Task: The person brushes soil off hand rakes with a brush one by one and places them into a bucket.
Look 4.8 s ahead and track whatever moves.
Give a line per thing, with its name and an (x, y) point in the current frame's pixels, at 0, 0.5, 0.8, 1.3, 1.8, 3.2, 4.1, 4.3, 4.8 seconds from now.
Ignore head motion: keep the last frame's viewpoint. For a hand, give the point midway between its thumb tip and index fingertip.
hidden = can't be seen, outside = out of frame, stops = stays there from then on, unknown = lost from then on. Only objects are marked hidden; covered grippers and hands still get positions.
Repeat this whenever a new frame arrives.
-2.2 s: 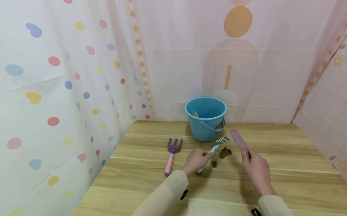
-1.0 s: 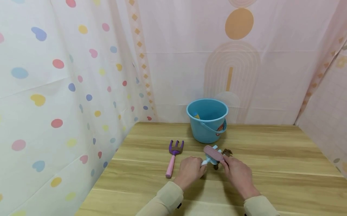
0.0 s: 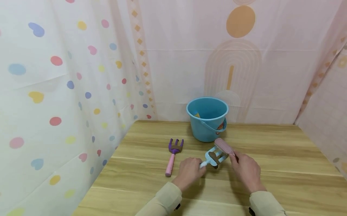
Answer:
pink brush: (227, 149) (219, 154) (222, 153) (219, 151) (219, 152) (224, 151) stops
right hand: (222, 153) (215, 156) (218, 155) (217, 154) (217, 155) (221, 154) stops

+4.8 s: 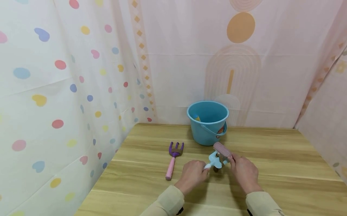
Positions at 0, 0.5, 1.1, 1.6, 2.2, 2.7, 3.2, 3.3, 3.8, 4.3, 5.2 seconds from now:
pink brush: (225, 152) (222, 155) (225, 151) (229, 151) (224, 153) (225, 151) (226, 150) (226, 149) (225, 154) (225, 151) (234, 148)
right hand: (221, 157) (220, 157) (222, 156) (224, 154) (220, 155) (221, 154) (222, 153) (223, 152) (220, 156) (221, 155) (228, 152)

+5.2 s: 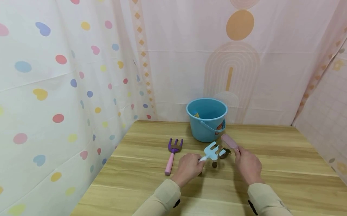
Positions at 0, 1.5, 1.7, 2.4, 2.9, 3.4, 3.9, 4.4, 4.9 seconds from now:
light blue hand rake: (207, 156) (201, 150) (200, 149) (203, 151) (204, 152) (202, 153) (202, 152) (205, 152) (206, 153)
pink brush: (232, 144) (222, 146) (216, 150) (223, 146) (230, 145) (225, 143) (225, 147) (233, 148) (235, 146)
left hand: (194, 162) (190, 156) (189, 155) (192, 157) (192, 158) (192, 159) (192, 156) (195, 157) (197, 157)
right hand: (227, 148) (218, 149) (214, 152) (220, 150) (226, 148) (221, 146) (221, 151) (227, 152) (230, 151)

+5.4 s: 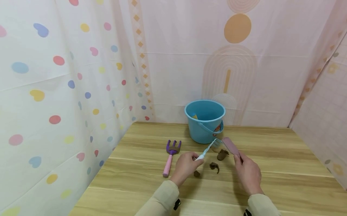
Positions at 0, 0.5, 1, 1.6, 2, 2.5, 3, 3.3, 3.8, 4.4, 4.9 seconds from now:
light blue hand rake: (204, 154) (202, 154) (202, 155) (201, 155) (203, 159) (206, 162) (207, 162) (207, 162) (208, 164) stops
pink brush: (233, 148) (231, 150) (230, 150) (228, 149) (213, 150) (219, 152) (219, 150) (219, 153) (222, 154) (217, 151) (222, 154)
left hand: (194, 160) (190, 159) (190, 160) (190, 159) (193, 163) (195, 167) (195, 168) (196, 167) stops
right hand: (228, 153) (227, 154) (226, 154) (223, 153) (211, 154) (216, 155) (216, 154) (216, 156) (218, 156) (216, 154) (218, 156)

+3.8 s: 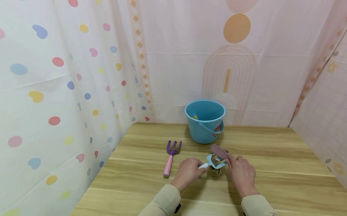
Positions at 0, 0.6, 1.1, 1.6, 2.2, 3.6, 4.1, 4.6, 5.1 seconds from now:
light blue hand rake: (209, 164) (208, 165) (209, 166) (208, 164) (209, 165) (206, 160) (208, 161) (202, 155) (201, 152)
pink brush: (222, 154) (218, 151) (223, 154) (218, 155) (221, 154) (213, 149) (220, 150) (214, 151) (218, 152)
left hand: (197, 169) (196, 169) (197, 170) (195, 170) (196, 170) (195, 165) (197, 166) (192, 160) (190, 159)
right hand: (219, 156) (216, 154) (219, 156) (215, 156) (217, 155) (210, 151) (215, 152) (212, 153) (216, 155)

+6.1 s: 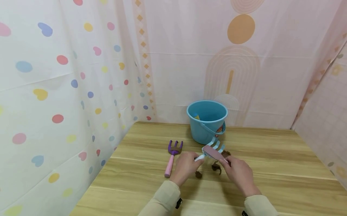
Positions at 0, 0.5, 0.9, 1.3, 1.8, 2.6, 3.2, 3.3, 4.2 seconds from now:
light blue hand rake: (204, 155) (204, 154) (205, 154) (205, 155) (208, 160) (210, 161) (205, 159) stops
pink brush: (216, 155) (220, 154) (222, 152) (223, 150) (221, 152) (222, 153) (224, 152) (222, 152) (221, 153)
left hand: (193, 160) (194, 160) (194, 159) (195, 160) (197, 165) (198, 166) (195, 164) stops

